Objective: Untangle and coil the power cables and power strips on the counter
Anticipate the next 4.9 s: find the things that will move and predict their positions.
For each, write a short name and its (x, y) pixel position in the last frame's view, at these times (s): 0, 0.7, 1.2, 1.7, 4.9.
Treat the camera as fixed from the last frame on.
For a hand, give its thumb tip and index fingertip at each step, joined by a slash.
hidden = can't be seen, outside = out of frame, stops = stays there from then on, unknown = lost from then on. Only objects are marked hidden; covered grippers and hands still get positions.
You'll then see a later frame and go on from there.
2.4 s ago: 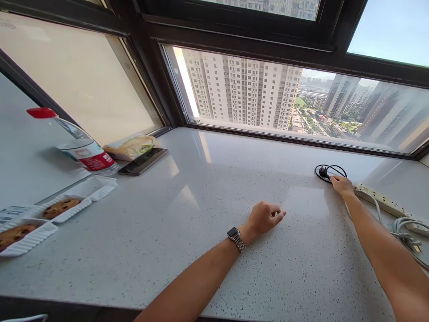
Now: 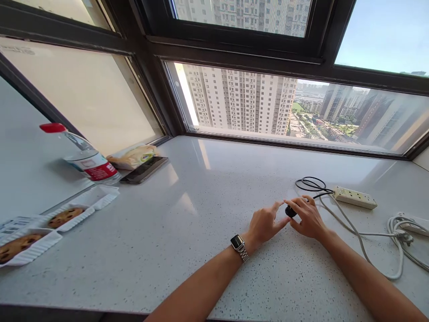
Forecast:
cream power strip with black cable: (353, 198) (351, 199) (351, 198) (350, 198) (299, 171)
white power strip with grey cable: (404, 231) (404, 231) (414, 230) (411, 227) (315, 204)
left hand: (290, 220)/(282, 203) (280, 211)/(275, 209) (274, 203)/(265, 208) (278, 207)/(270, 210) (291, 162)/(291, 163)
right hand: (291, 217)/(283, 201) (315, 247)/(307, 242) (394, 237)/(388, 228) (412, 207)/(410, 199) (304, 218)/(302, 198)

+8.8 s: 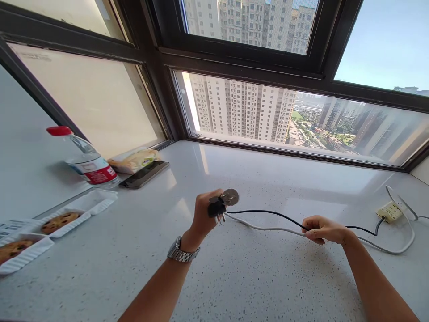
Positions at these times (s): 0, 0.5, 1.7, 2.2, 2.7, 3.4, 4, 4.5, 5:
cream power strip with black cable: (390, 212) (394, 213) (395, 211) (392, 212) (382, 210) (378, 211) (374, 211) (372, 211) (365, 211)
white power strip with grey cable: (315, 236) (348, 240) (350, 240) (351, 234) (363, 241) (365, 246) (366, 252) (366, 254) (370, 250)
right hand: (304, 237)/(305, 240) (286, 223)/(293, 235) (288, 226)/(291, 231) (301, 218)/(295, 221) (317, 210)/(313, 214) (316, 204)/(310, 203) (304, 210)/(294, 204) (293, 220)/(294, 203) (302, 225)/(295, 233)

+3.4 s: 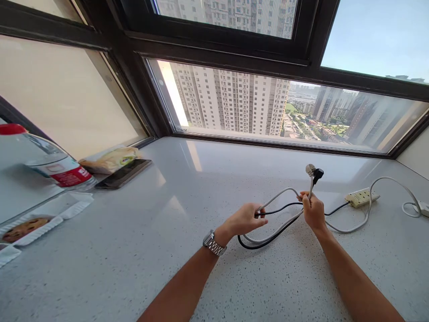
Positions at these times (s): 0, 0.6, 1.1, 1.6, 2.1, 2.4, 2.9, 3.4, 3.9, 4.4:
cream power strip with black cable: (361, 198) (357, 198) (357, 198) (350, 198) (342, 201) (341, 200) (342, 207) (334, 201) (314, 201) (291, 202)
white power strip with grey cable: (349, 231) (349, 237) (348, 239) (352, 234) (349, 231) (349, 229) (351, 233) (318, 231) (322, 217) (325, 207)
left hand: (272, 222)/(263, 221) (267, 216)/(274, 202) (267, 208)/(269, 194) (266, 200)/(259, 206) (286, 226)/(281, 192) (273, 196)/(286, 196) (274, 194)/(277, 210) (195, 173)/(199, 190) unknown
right hand: (304, 195)/(299, 194) (292, 201)/(284, 196) (281, 212)/(283, 195) (288, 215)/(282, 224) (297, 206)/(293, 219) (288, 210)/(285, 213) (284, 185)/(274, 208) (320, 209)/(332, 223) (332, 213)/(329, 206) (385, 211)/(401, 221)

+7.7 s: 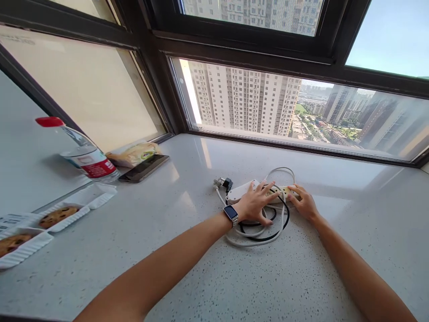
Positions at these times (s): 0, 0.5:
cream power strip with black cable: (280, 193) (264, 171)
white power strip with grey cable: (245, 190) (225, 177)
left hand: (269, 225)/(281, 193) (257, 187)/(258, 171)
right hand: (290, 194)/(287, 188) (301, 205)/(300, 195)

